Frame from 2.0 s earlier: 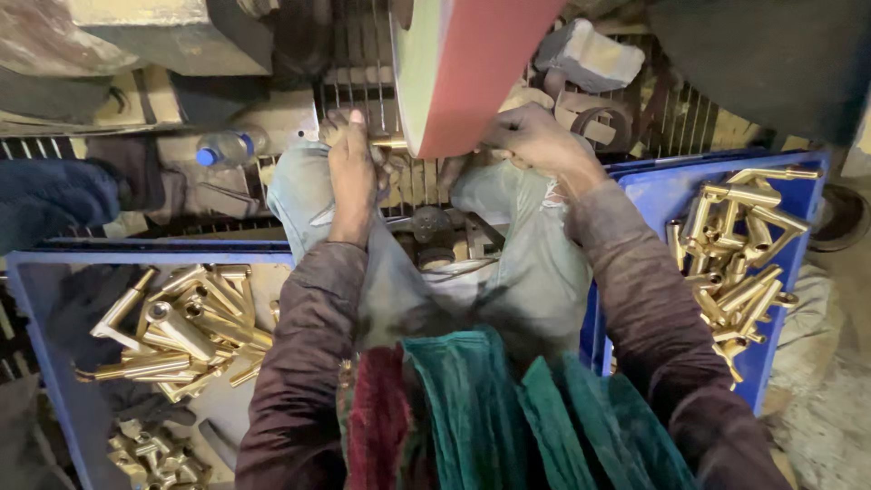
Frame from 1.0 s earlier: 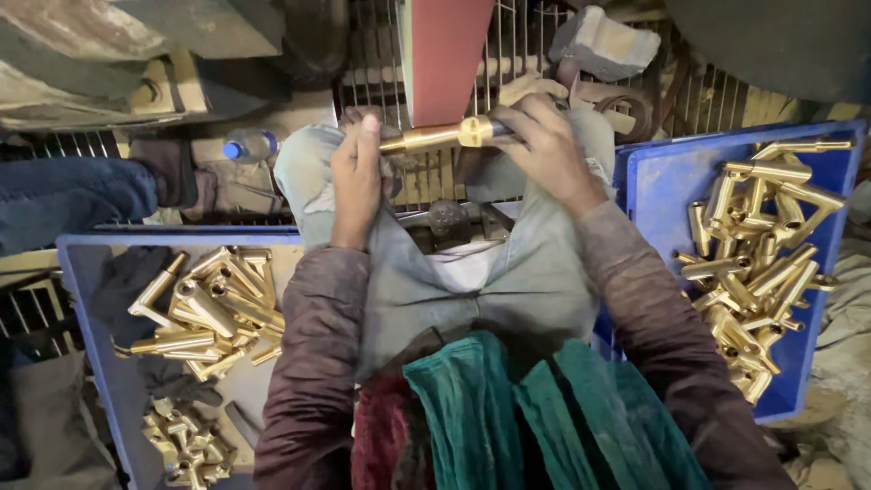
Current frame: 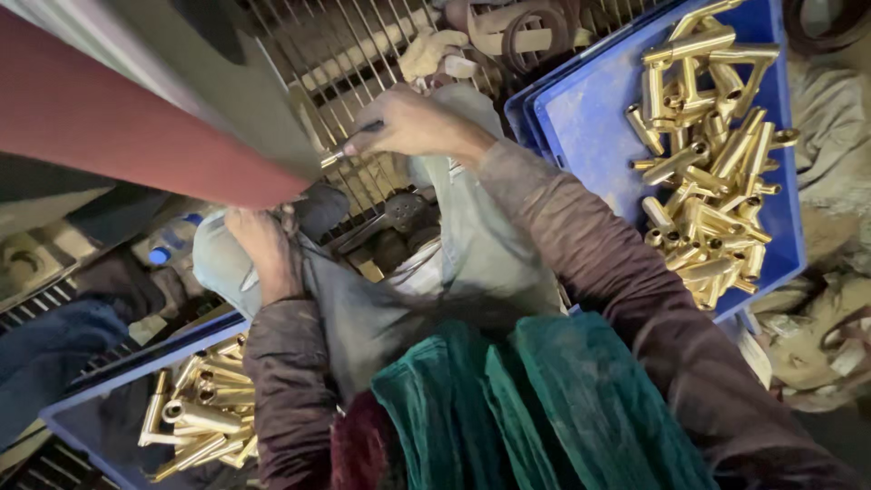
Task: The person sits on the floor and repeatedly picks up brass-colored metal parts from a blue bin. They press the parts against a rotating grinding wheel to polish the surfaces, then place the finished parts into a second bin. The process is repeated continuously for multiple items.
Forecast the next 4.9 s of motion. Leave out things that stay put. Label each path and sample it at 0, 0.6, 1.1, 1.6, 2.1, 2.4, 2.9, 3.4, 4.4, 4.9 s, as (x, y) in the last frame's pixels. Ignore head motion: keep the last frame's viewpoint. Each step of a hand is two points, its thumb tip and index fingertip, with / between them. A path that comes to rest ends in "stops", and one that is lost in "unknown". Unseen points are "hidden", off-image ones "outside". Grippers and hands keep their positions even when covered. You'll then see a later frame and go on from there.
L-shaped brass faucet part: (327, 161) (335, 265) (394, 300) (375, 270) (346, 205) (335, 186) (339, 172) (354, 157) (341, 167) (340, 171)
dark steel holding rod: (365, 133) (404, 256) (419, 246) (434, 236) (409, 183) (387, 163) (387, 147) (391, 142) (388, 148) (403, 144)
left hand: (236, 183)/(261, 192) (229, 264)/(264, 264) (288, 364)/(291, 314) (269, 313)/(298, 280) (255, 218)/(298, 211) (243, 193)/(292, 192) (259, 171)/(298, 188) (269, 178)/(297, 185) (256, 171)/(303, 176) (246, 172)/(293, 175)
right hand: (351, 153)/(364, 143) (402, 277)/(399, 238) (432, 265)/(439, 247) (423, 254)/(424, 224) (411, 194)/(396, 171) (389, 174)/(385, 149) (396, 155)/(382, 132) (384, 159)/(383, 142) (400, 154)/(384, 137) (389, 164)/(383, 145)

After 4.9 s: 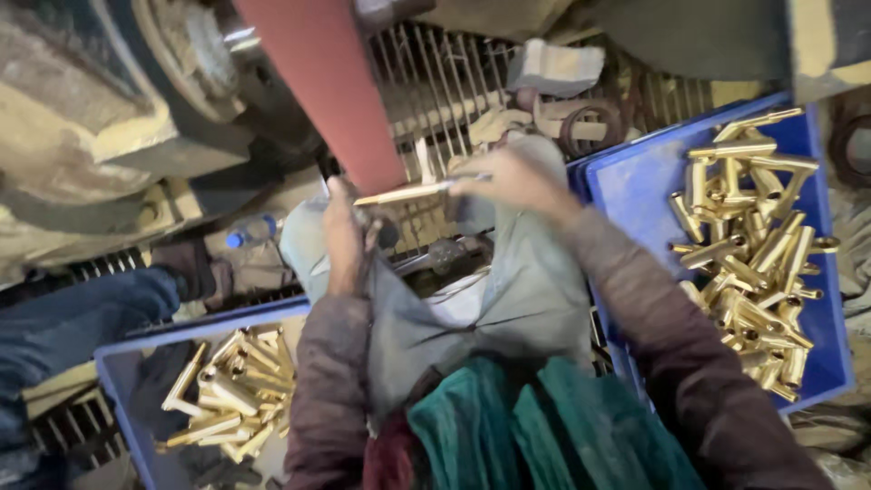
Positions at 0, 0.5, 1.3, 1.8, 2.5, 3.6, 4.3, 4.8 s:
L-shaped brass faucet part: (408, 192) (411, 183) (407, 304) (420, 309) (409, 309) (452, 310) (435, 285) (238, 366)
dark steel holding rod: (470, 178) (451, 174) (465, 328) (468, 336) (466, 322) (491, 325) (477, 295) (496, 287)
left hand: (329, 178)/(366, 189) (324, 186)/(354, 203) (342, 297)/(352, 279) (424, 361)/(413, 332) (408, 364)/(399, 329) (427, 369)/(426, 332) (431, 338)/(419, 330) (279, 364)/(277, 364)
right hand: (455, 192)/(452, 176) (441, 189)/(441, 169) (457, 328)/(456, 341) (468, 321)/(459, 347) (462, 322)/(474, 343) (470, 347)/(473, 351) (458, 296)/(453, 292) (477, 303)/(478, 304)

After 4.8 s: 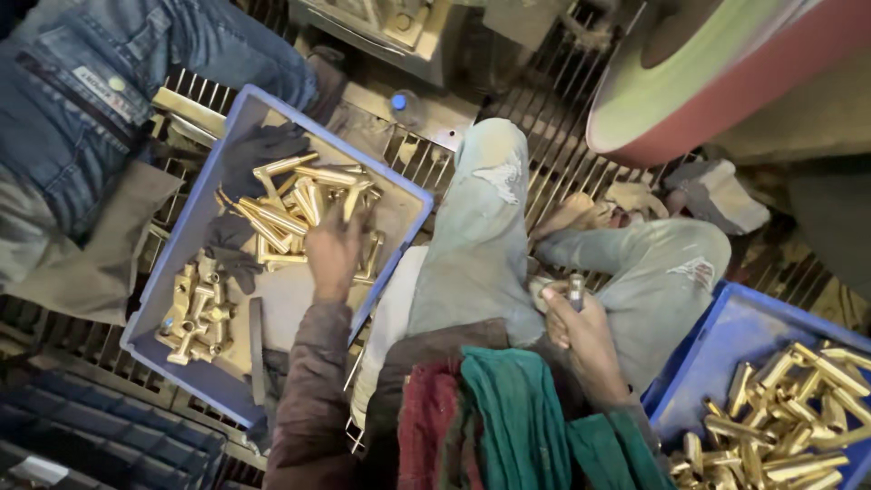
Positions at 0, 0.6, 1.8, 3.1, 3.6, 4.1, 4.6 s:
L-shaped brass faucet part: (338, 184) (306, 203) hidden hidden hidden hidden hidden
dark steel holding rod: (576, 293) (610, 292) outside (678, 330) (578, 311) (571, 314) (580, 306)
L-shaped brass faucet part: hidden hidden hidden (703, 277) (528, 237) (555, 264) (601, 271)
left hand: (359, 211)/(354, 211) (402, 220)/(392, 212) (547, 227)/(517, 217) (649, 320)/(664, 238) (504, 175)/(518, 185) (565, 195)/(572, 214) (659, 283)/(643, 259)
right hand: (550, 293)/(547, 296) (621, 262)/(602, 266) outside (730, 305)/(712, 286) (563, 314)/(581, 293) (573, 307)/(555, 307) (556, 300)/(574, 281)

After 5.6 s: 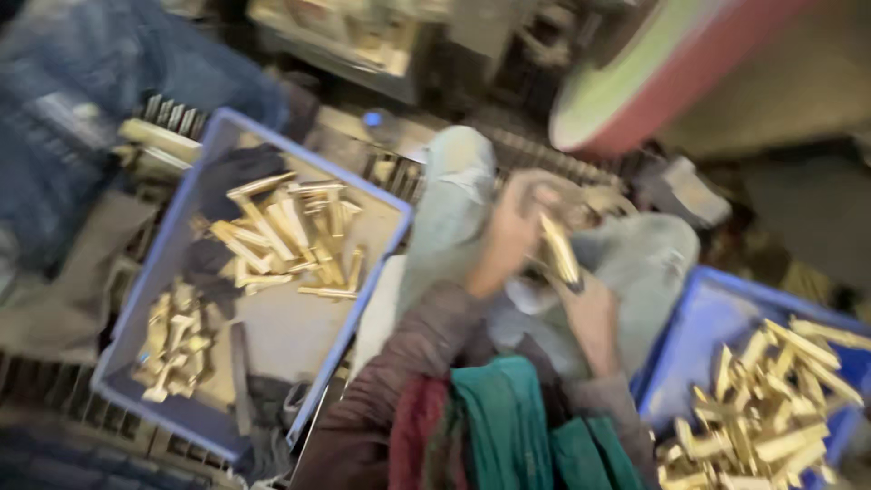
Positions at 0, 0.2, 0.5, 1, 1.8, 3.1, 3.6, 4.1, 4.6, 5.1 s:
dark steel holding rod: (574, 284) (595, 267) (591, 254) (590, 227) (616, 206) (612, 205) (599, 204) (603, 200) (596, 206) (593, 197)
L-shaped brass faucet part: (558, 248) (557, 228) (544, 216) (543, 203) (565, 189) (560, 189) (555, 189) (550, 183) (552, 194) (541, 178)
left hand: (543, 197)/(545, 186) (498, 157)/(506, 175) (526, 172)/(518, 188) (514, 161)/(509, 183) (531, 147)/(528, 178) (524, 146)/(521, 180) (516, 141)/(518, 174) (515, 139)/(518, 168) (506, 145)/(507, 177) (505, 137)/(514, 163)
right hand: (554, 278)/(564, 274) (581, 263)/(595, 269) (573, 260)/(593, 252) (580, 234)/(596, 221) (607, 214)/(623, 200) (604, 214)/(619, 200) (611, 198)/(610, 217) (592, 206)/(603, 193) (603, 195)/(594, 209) (588, 204)/(599, 190)

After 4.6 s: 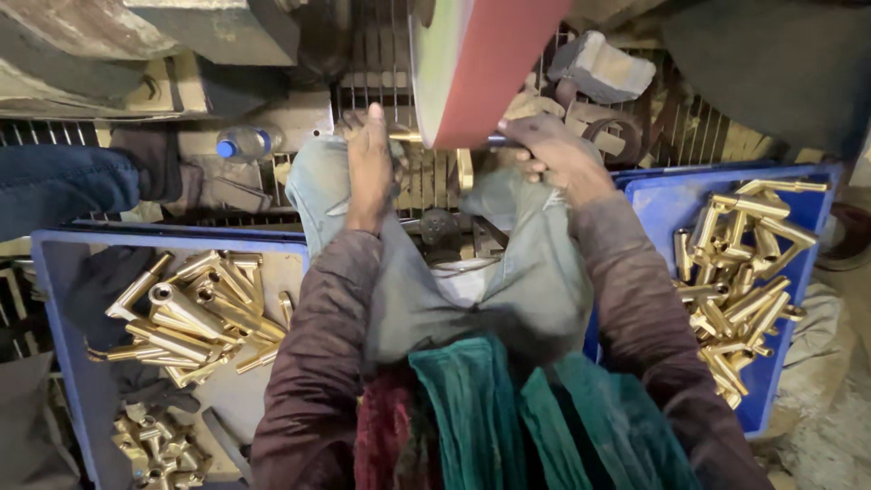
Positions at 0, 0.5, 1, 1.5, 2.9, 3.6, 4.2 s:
L-shaped brass faucet part: (449, 147) (427, 139) (433, 143) (420, 137) (423, 139) (426, 137) (435, 143)
left hand: (373, 111)/(392, 146) (364, 108)/(391, 130) (363, 108)/(389, 134) (351, 109)/(382, 122) (358, 109)/(386, 126) (361, 110)/(392, 132) (365, 107)/(394, 132)
right hand: (505, 125)/(502, 144) (489, 150)/(496, 128) (496, 130)/(490, 136) (484, 149)/(486, 130) (484, 149)/(490, 126) (496, 141)/(497, 127) (500, 125)/(494, 135)

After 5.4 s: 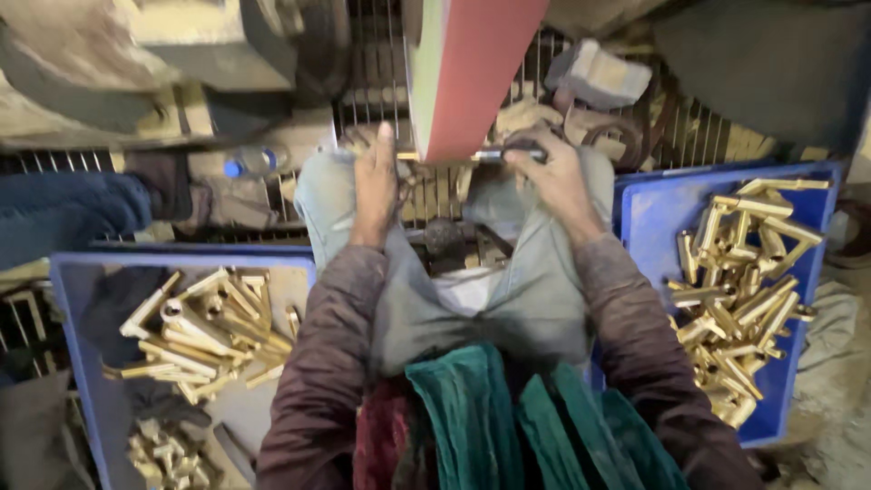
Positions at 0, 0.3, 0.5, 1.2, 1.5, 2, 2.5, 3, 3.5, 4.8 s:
dark steel holding rod: (504, 154) (496, 155) (494, 165) (501, 160) (502, 156) (494, 149) (507, 150) (483, 167) (504, 188) (492, 148)
L-shaped brass faucet part: (414, 157) (444, 160) (442, 164) (444, 164) (442, 161) (432, 158) (406, 156) (435, 165) (452, 191) (413, 156)
left hand: (383, 128)/(407, 156) (380, 130)/(397, 163) (380, 133)/(398, 167) (376, 142)/(399, 161) (376, 139)/(394, 164) (371, 131)/(393, 156) (367, 127)/(386, 161) (369, 135)/(397, 164) (387, 170)/(401, 182) (371, 126)/(393, 158)
right hand: (508, 155)/(508, 144) (508, 145)/(506, 154) (494, 178)/(500, 156) (502, 172)/(501, 150) (493, 166)/(495, 139) (484, 162)/(484, 140) (487, 155)/(484, 144) (488, 156)/(491, 164) (510, 201)/(510, 175) (489, 150)/(493, 149)

